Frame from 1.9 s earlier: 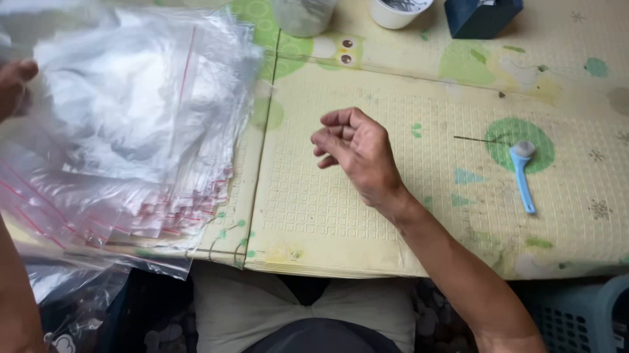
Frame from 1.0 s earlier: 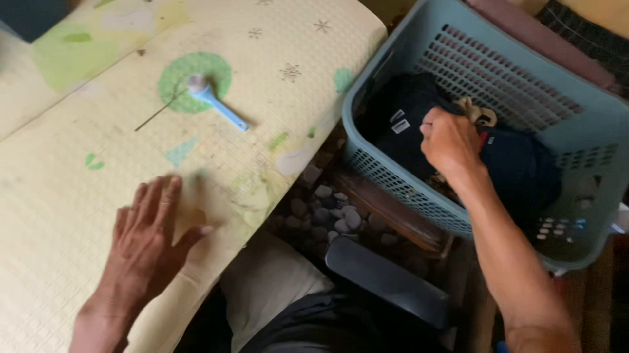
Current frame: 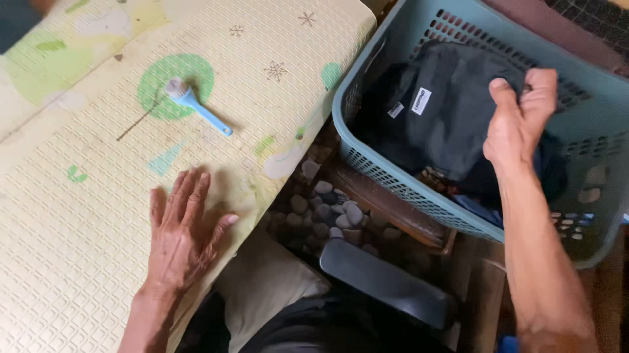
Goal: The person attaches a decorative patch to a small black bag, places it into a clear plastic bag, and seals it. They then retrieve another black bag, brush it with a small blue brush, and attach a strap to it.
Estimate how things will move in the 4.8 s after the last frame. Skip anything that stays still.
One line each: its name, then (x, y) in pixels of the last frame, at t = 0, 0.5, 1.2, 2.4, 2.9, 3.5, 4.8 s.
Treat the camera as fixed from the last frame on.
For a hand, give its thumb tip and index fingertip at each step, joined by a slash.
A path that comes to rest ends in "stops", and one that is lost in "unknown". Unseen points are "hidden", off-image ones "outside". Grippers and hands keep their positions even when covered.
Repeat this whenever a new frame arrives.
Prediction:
small black bag with strap: (460, 113) (331, 237) (381, 166) (354, 141) (355, 142) (353, 140) (350, 132)
small blue brush: (197, 106) (197, 106) (483, 128) (342, 151) (355, 175) (483, 173) (453, 115)
left hand: (233, 218)/(207, 175) (183, 167)/(274, 152) (307, 198)/(300, 167) (320, 185)/(297, 158) (320, 185)/(298, 160) (320, 183)/(298, 163) (316, 177)/(296, 160)
right hand: (499, 83)/(516, 84) (382, 314)/(393, 313) (481, 144)/(496, 125) (364, 152)/(368, 158) (376, 188)/(376, 198) (491, 190)/(479, 200) (452, 129)/(450, 145)

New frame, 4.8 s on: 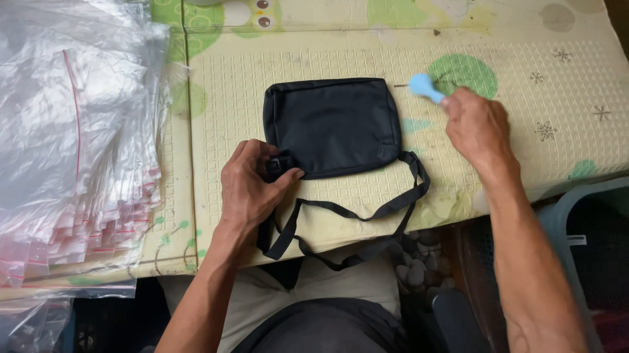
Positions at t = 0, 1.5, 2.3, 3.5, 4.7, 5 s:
small blue brush: (438, 97) (407, 161) (409, 133) (386, 189) (407, 164) (377, 195)
left hand: (299, 173)/(276, 157) (278, 170)/(282, 158) (280, 172)/(281, 165) (311, 166)/(309, 173) (308, 158)/(304, 159) (308, 156)/(303, 156)
right hand: (438, 112)/(437, 128) (384, 187)/(396, 192) (404, 164)/(417, 165) (406, 200)/(402, 204) (416, 180)/(411, 191) (395, 216)/(381, 220)

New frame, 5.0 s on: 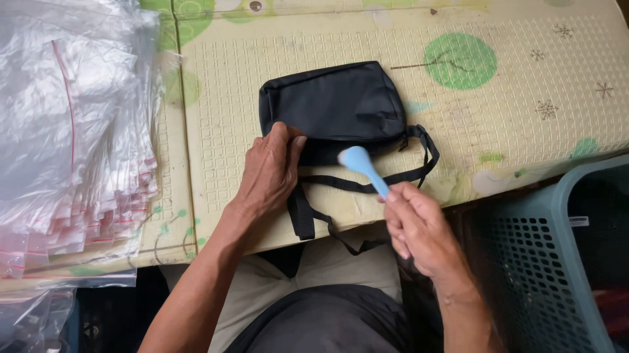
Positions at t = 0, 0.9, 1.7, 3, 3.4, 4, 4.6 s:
small black bag with strap: (332, 111) (327, 109) (335, 98) (312, 103) (306, 106) stops
small blue brush: (374, 177) (327, 212) (427, 76) (368, 144) (344, 117) (340, 129) (272, 85)
left hand: (303, 140)/(297, 141) (309, 148)/(301, 150) (332, 160)/(334, 150) (271, 157)/(254, 137) (268, 159)/(251, 141) (269, 156)/(255, 143) (268, 155)/(258, 135)
right hand: (392, 197)/(378, 202) (355, 213)/(351, 227) (386, 114)/(415, 122) (399, 149)/(397, 167) (355, 127)/(361, 141) (363, 131)/(369, 144) (283, 89)/(295, 104)

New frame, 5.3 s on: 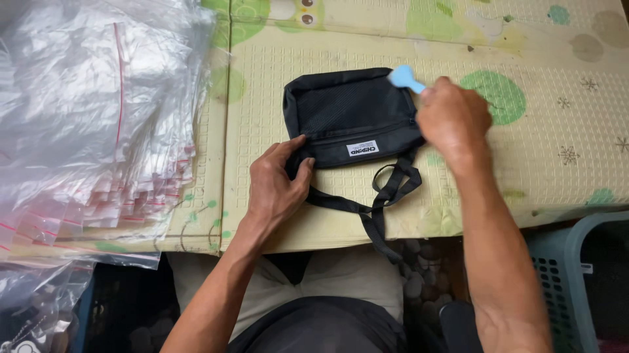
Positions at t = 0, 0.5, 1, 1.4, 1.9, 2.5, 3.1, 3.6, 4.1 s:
small blue brush: (418, 87) (382, 122) (419, 146) (400, 122) (397, 119) (311, 92) (388, 76) (428, 109) (466, 141)
left hand: (308, 160)/(305, 136) (310, 160)/(307, 136) (310, 161)/(304, 136) (303, 106)/(285, 101) (291, 104)/(293, 94) (308, 128)/(300, 102) (311, 122)/(300, 94) (333, 121)/(303, 86) (332, 119)/(303, 86)
right hand: (413, 101)/(422, 111) (408, 124)/(409, 140) (438, 142)/(444, 165) (409, 126)/(411, 140) (409, 127)/(411, 141) (330, 95)/(338, 110) (393, 86)/(396, 99) (443, 125)/(443, 140) (457, 156)/(460, 171)

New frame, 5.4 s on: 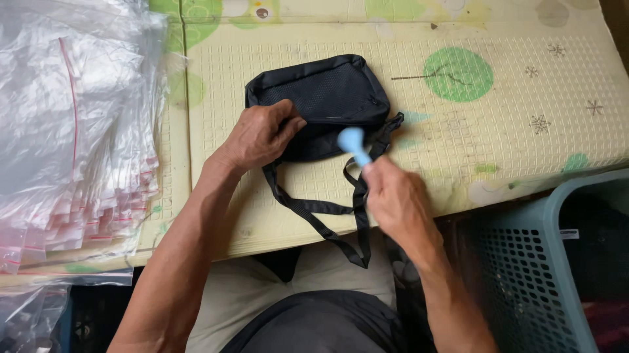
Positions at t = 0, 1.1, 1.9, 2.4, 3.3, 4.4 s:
small blue brush: (362, 158) (375, 158) (435, 124) stops
left hand: (301, 123)/(294, 127) (297, 124)/(294, 131) (299, 127)/(299, 132) (302, 133)/(301, 137) (186, 197)/(185, 173) (215, 207)/(206, 185)
right hand: (367, 175)/(373, 195) (394, 172)/(391, 193) (357, 226)/(383, 233) (342, 138)/(356, 108) (349, 145)/(326, 105) (344, 152)/(331, 108)

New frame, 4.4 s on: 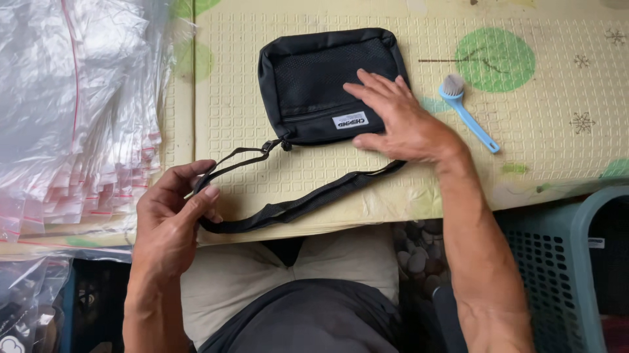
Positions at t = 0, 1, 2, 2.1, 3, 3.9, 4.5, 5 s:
small black bag with strap: (333, 86) (313, 110) (315, 100) (318, 99) (316, 97) (317, 100) (314, 93) (309, 93)
left hand: (215, 191)/(207, 166) (181, 188)/(177, 171) (290, 160)/(283, 159) (294, 158)/(286, 155) (300, 144)/(296, 149) (358, 146)/(350, 130) (359, 111)/(354, 103) (363, 121)/(355, 116)
right hand: (358, 140)/(348, 89) (430, 139)/(439, 126) (423, 160)/(438, 128) (422, 160)/(430, 132) (293, 174)/(298, 181) (414, 139)/(436, 126) (371, 134)/(368, 128) (359, 140)/(363, 131)

